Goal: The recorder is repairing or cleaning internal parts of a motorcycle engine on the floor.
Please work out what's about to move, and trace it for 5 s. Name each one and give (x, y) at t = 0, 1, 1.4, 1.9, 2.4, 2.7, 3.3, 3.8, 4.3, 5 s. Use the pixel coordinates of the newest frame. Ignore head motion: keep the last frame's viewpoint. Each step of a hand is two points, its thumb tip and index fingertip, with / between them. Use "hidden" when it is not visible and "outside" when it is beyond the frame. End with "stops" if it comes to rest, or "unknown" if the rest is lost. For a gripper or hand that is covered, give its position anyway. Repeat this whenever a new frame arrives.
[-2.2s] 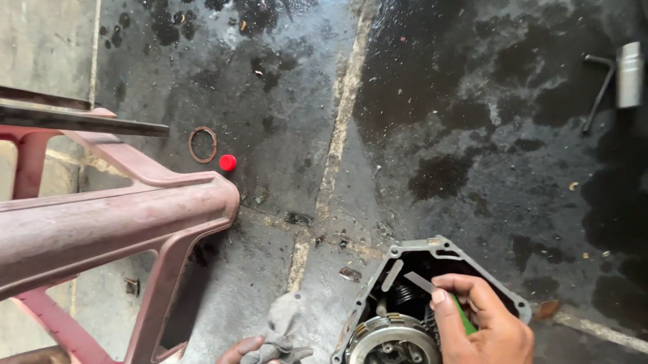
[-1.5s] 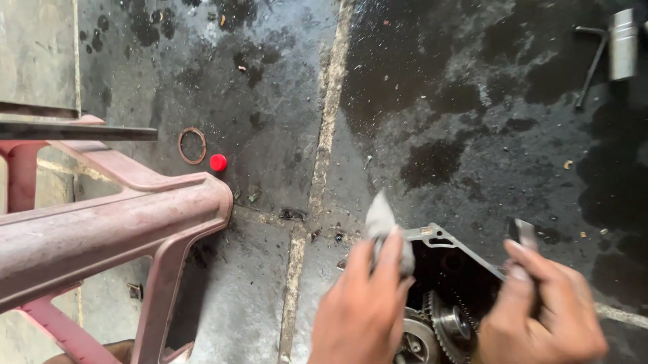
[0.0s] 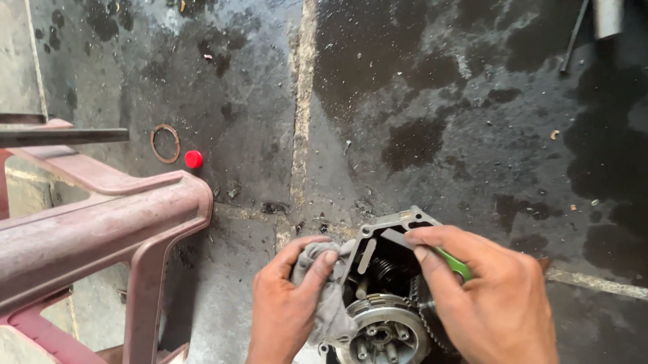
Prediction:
small green-handled knife: (437, 254) hidden hidden hidden (370, 218) (373, 212) (340, 264) hidden hidden outside
grey rag: (328, 288) (331, 289) (329, 290) (326, 290) (327, 291) (327, 293) (299, 292) (295, 316) (299, 330) outside
left hand: (330, 254)/(324, 244) (343, 259)/(337, 241) (345, 257)/(344, 239) (345, 261)/(346, 241) (344, 259)/(345, 240) (345, 259)/(346, 242) (264, 314)/(293, 256) (283, 293)/(287, 277) (280, 324)/(281, 303) outside/(242, 350)
right hand: (425, 253)/(421, 228) (410, 231)/(427, 227) (401, 211)/(413, 212) (394, 228)/(398, 223) (388, 217)/(405, 217) (387, 215)/(403, 215) (352, 278)/(350, 238) (338, 331)/(331, 306) (342, 354)/(338, 327) outside

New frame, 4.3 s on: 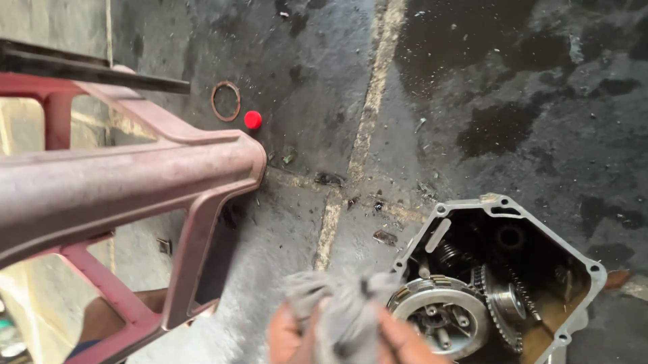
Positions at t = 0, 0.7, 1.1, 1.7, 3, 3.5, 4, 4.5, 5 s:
small green-handled knife: hidden outside (441, 282) (503, 283) (436, 275) (421, 269) (429, 271) (435, 295) (437, 298)
grey rag: (341, 313) (294, 356) (345, 354) (370, 352) (349, 338) (361, 340) (368, 335) stops
left hand: (323, 304)/(323, 284) (284, 343)/(286, 325) (348, 345)/(341, 341) (381, 357)/(364, 336) (359, 334)/(341, 314) (375, 341)/(357, 316) (380, 339)/(366, 309) (378, 337)/(363, 305) (378, 336)/(363, 303)
right hand: (377, 344)/(374, 317) outside (444, 287)/(444, 271) (504, 288)/(514, 285) (437, 291)/(429, 268) (439, 277)/(421, 264) (436, 280)/(426, 268) (428, 292)/(425, 283) (424, 302)/(424, 289)

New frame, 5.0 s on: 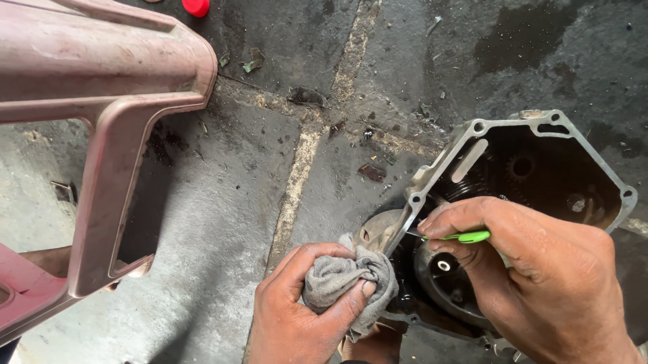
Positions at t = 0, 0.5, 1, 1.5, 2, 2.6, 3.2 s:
small green-handled knife: (458, 237) (456, 224) (459, 224) (476, 209) (492, 189) (548, 110) (322, 70)
grey rag: (350, 284) (352, 284) (352, 282) (348, 278) (333, 275) (326, 267) (298, 252)
left hand: (368, 286)/(347, 249) (370, 288)/(349, 251) (369, 286)/(350, 251) (365, 284)/(348, 253) (350, 278)/(329, 241) (341, 269)/(318, 240) (288, 247)/(280, 219)
right hand: (438, 242)/(442, 225) (449, 227)/(447, 214) (451, 230)/(447, 217) (463, 223)/(461, 211) (502, 189)/(494, 180) (574, 122)/(568, 95) (332, 64)/(337, 68)

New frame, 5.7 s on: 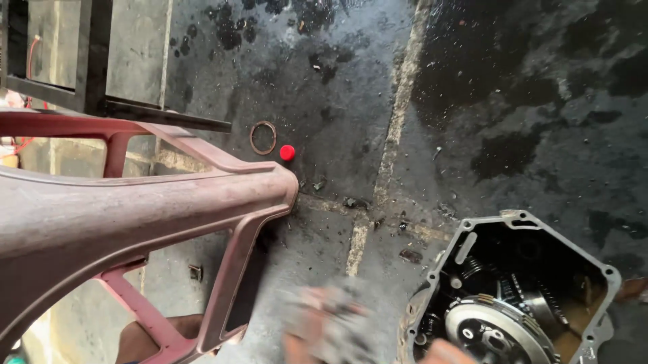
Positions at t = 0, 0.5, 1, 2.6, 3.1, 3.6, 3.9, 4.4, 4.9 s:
small green-handled knife: hidden (384, 347) outside hidden hidden outside outside outside (388, 311)
grey rag: hidden (365, 335) (327, 324) (392, 350) (393, 352) (393, 357) (393, 359) (392, 363) (375, 342)
right hand: (432, 339)/(440, 334) (397, 354)/(405, 348) (553, 360)/(565, 350) unknown

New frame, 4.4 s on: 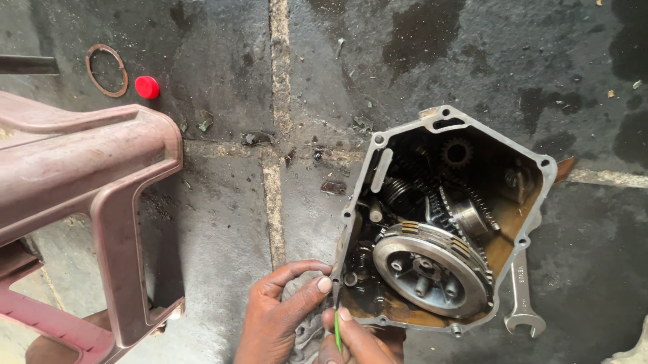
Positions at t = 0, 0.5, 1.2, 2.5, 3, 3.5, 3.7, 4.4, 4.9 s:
small green-handled knife: (337, 324) (304, 258) (233, 116) (304, 203) (307, 262) (309, 303) hidden hidden hidden
grey rag: (308, 322) (291, 300) (282, 305) (260, 296) (257, 330) (273, 297) (277, 288) (218, 302) (250, 322)
left hand: (325, 285)/(329, 273) (250, 263)/(291, 256) (260, 272)/(280, 269) (217, 315)/(247, 246) (236, 304)/(249, 294) unknown

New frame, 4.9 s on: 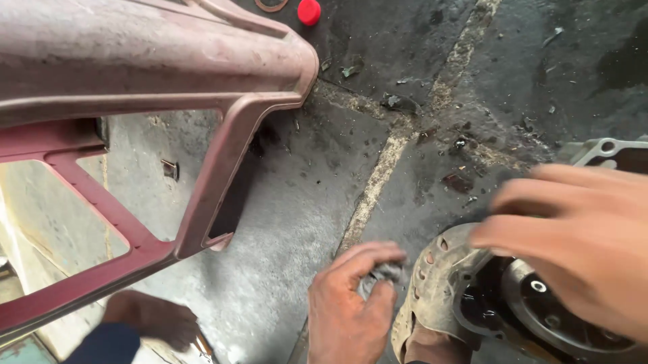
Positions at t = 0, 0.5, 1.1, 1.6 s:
small green-handled knife: hidden (446, 255) (430, 259) (436, 263)
grey rag: (381, 281) (403, 306) (401, 302) (399, 290)
left hand: (384, 280)/(399, 260) (412, 297)/(418, 275) (417, 281)/(415, 283) (429, 280)/(426, 278)
right hand: (510, 257)/(495, 244) (453, 245)/(448, 244) (438, 253)/(435, 255) (451, 252)/(444, 249)

